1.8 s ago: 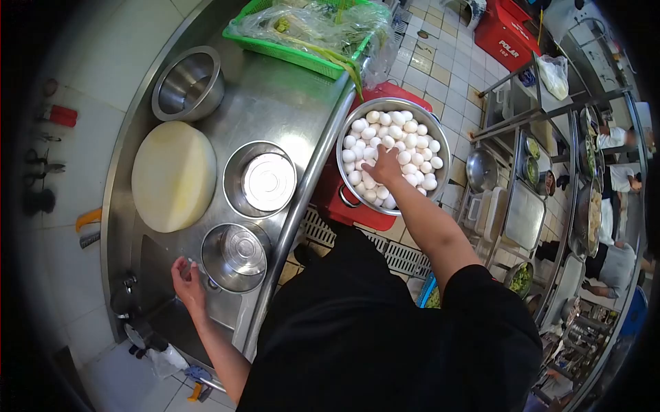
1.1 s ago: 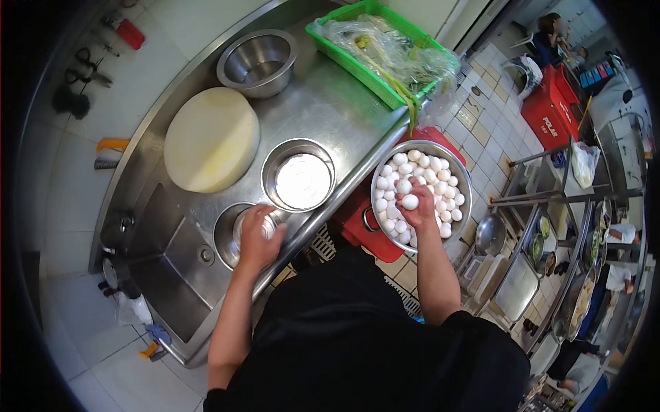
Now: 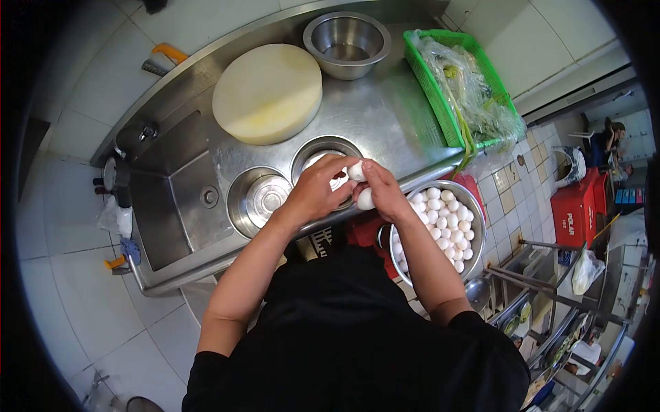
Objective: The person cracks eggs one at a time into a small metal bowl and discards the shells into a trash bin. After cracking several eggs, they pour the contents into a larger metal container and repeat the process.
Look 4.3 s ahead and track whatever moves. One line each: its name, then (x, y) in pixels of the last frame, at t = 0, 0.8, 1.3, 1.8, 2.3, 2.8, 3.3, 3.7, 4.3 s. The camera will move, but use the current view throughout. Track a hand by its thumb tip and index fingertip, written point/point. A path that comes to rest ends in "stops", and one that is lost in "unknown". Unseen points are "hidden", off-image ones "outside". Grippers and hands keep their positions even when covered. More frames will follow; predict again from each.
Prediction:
white egg: (357, 171) (336, 163) (309, 155) (302, 173) (327, 171) (317, 167) (318, 169) (320, 172) (316, 164)
white egg: (366, 199) (386, 191) (397, 187) (382, 187) (343, 170) (330, 165) stops
left hand: (354, 185)/(357, 159) (327, 176)/(341, 154) (300, 148)/(312, 145) (311, 158)/(312, 161) (341, 181)/(347, 157) (332, 176)/(335, 156) stops
right hand: (366, 162)/(349, 166) (336, 171)/(336, 151) (409, 171)/(396, 172) (380, 191)/(388, 178) (357, 162)/(344, 161) (336, 163)/(332, 153) (335, 169)/(333, 163) (336, 171)/(335, 158) (345, 159)/(334, 160)

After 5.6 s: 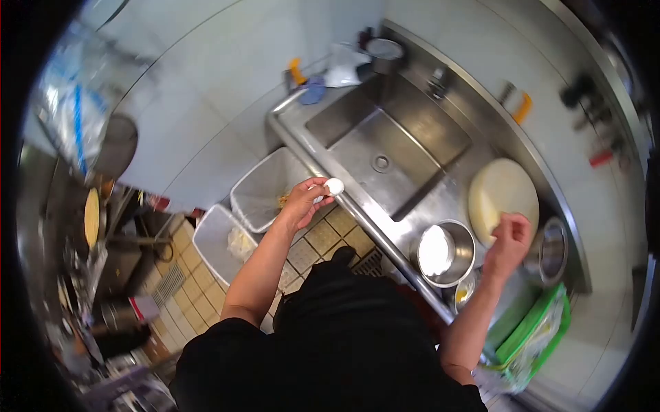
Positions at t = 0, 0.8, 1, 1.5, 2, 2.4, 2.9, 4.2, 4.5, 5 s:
white egg: (320, 197) (266, 180) (326, 179) (490, 278) (498, 304) (477, 244) (272, 159) hidden hidden hidden
white egg: (333, 186) (285, 176) (346, 183) (494, 290) (505, 311) (489, 243) (278, 157) hidden hidden hidden
white egg: hidden hidden hidden hidden hidden hidden (447, 347) (469, 326) (491, 320) (494, 302)
white egg: hidden hidden hidden hidden hidden hidden hidden hidden (479, 332) (481, 314)
left hand: (328, 188)/(329, 182) (279, 183)/(278, 171) (339, 188)/(342, 176) (489, 292)/(496, 284) (496, 311)/(513, 308) (490, 245)/(494, 237) (286, 149)/(275, 149) (494, 262)/(504, 244) (487, 320)/(503, 313) (489, 307)/(499, 302)
right hand: (502, 215)/(505, 219) (284, 181)/(282, 173) (345, 190)/(343, 180) (490, 296)/(495, 285) (501, 308)/(511, 306) (459, 367)/(463, 371) (442, 343)/(451, 347) (464, 330)/(474, 327) (496, 326)/(494, 316) (498, 307)/(496, 297)

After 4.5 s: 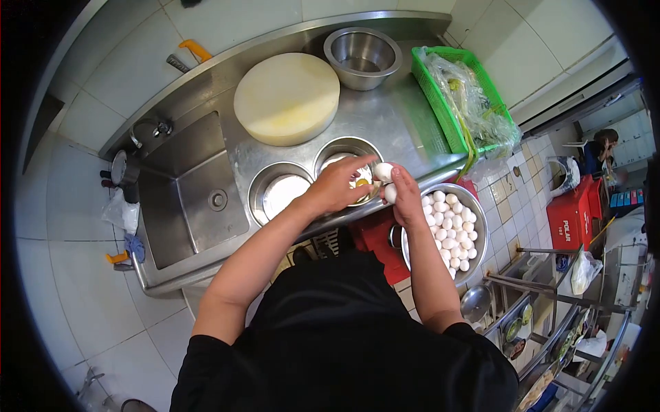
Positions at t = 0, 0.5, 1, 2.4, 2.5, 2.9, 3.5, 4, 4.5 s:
white egg: (384, 172) (359, 165) (358, 164) (346, 168) (345, 167) (330, 167) (194, 282) hidden hidden
white egg: (391, 193) (365, 186) hidden (358, 166) (356, 165) (346, 162) (190, 268) hidden hidden
left hand: (370, 187)/(375, 160) (359, 175)/(364, 157) (359, 174)/(364, 152) (357, 175)/(361, 158) (354, 173)/(360, 155) (349, 172)/(344, 156) (187, 274)/(189, 265) (185, 308)/(187, 309) (156, 287)/(152, 286)
right hand: (393, 169)/(383, 165) (365, 164)/(356, 158) (361, 166)/(360, 159) (365, 167)/(359, 163) (362, 165)/(359, 154) (377, 168)/(379, 154) (403, 228)/(414, 208) (411, 215)/(411, 211) (412, 217)/(411, 216)

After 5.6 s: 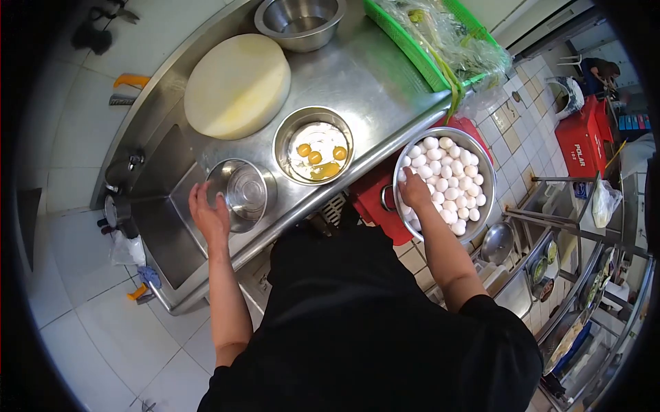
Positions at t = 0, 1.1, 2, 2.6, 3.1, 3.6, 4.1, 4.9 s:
white egg: hidden (359, 157) (289, 157) (293, 148) (291, 163) (289, 163) (282, 163) (191, 276)
white egg: hidden hidden (310, 178) (330, 166) (360, 154) (304, 156) (295, 153) (183, 261)
left hand: (212, 196)/(205, 183) (273, 201)/(270, 187) (291, 167)/(290, 146) (300, 155)/(295, 139) (299, 145)/(293, 150) (305, 166)/(306, 147) (291, 168)/(293, 141) (175, 267)/(180, 253)
right hand: (402, 184)/(406, 170) (360, 163)/(360, 143) (290, 156)/(286, 152) (314, 146)/(309, 137) (357, 160)/(362, 141) (310, 148)/(300, 152) (298, 160)/(298, 134) (400, 177)/(410, 157)

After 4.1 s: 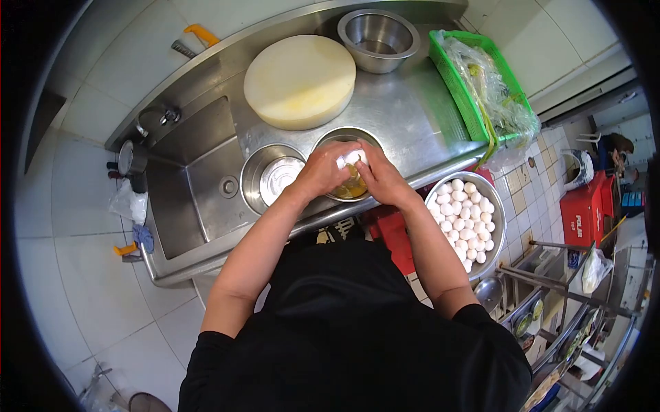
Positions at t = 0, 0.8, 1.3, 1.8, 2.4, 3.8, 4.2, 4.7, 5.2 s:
white egg: (341, 162) (203, 246) hidden hidden hidden hidden hidden hidden hidden
white egg: (356, 157) (201, 229) hidden hidden hidden hidden hidden hidden hidden
white egg: hidden hidden hidden (423, 178) (386, 167) (351, 158) (346, 154) (343, 154) (348, 162)
white egg: hidden hidden hidden (433, 194) (397, 189) hidden (394, 163) (406, 165) (364, 161)
left hand: (349, 169)/(357, 145) (190, 232)/(199, 220) (196, 299)/(194, 301) (166, 234)/(159, 229) (378, 177)/(383, 151) (346, 168)/(357, 147) (355, 163)/(355, 148) (361, 156)/(357, 153) (361, 170)/(366, 151)
right hand: (358, 163)/(362, 141) (424, 209)/(436, 193) (424, 211)/(436, 197) (421, 188)/(428, 167) (394, 169)/(386, 158) (360, 167)/(362, 146) (388, 171)/(386, 147) (405, 169)/(408, 160) (369, 163)/(364, 151)

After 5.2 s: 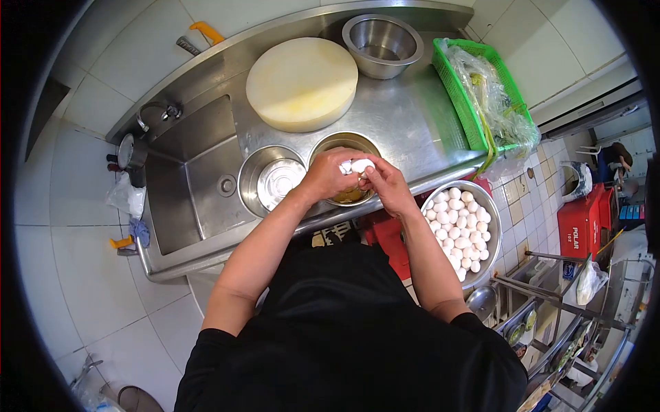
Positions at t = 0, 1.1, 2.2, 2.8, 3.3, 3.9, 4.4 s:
white egg: (345, 167) (193, 255) hidden hidden hidden hidden hidden
white egg: (362, 166) (187, 238) hidden hidden hidden hidden hidden
white egg: hidden hidden (394, 173) (355, 164) (357, 155) (333, 165) (345, 163)
white egg: hidden hidden (397, 193) (386, 182) (376, 173) (394, 185) (362, 160)
left hand: (358, 176)/(365, 156) (190, 242)/(182, 231) (361, 174)/(359, 140) (351, 172)/(359, 156) (357, 168)/(360, 144) (336, 157)/(343, 154) (363, 171)/(370, 152)
right hand: (367, 168)/(362, 156) (448, 194)/(462, 189) (396, 173)/(395, 165) (365, 162)/(360, 156) (357, 163)/(358, 150) (396, 189)/(400, 174) (376, 159)/(361, 159)

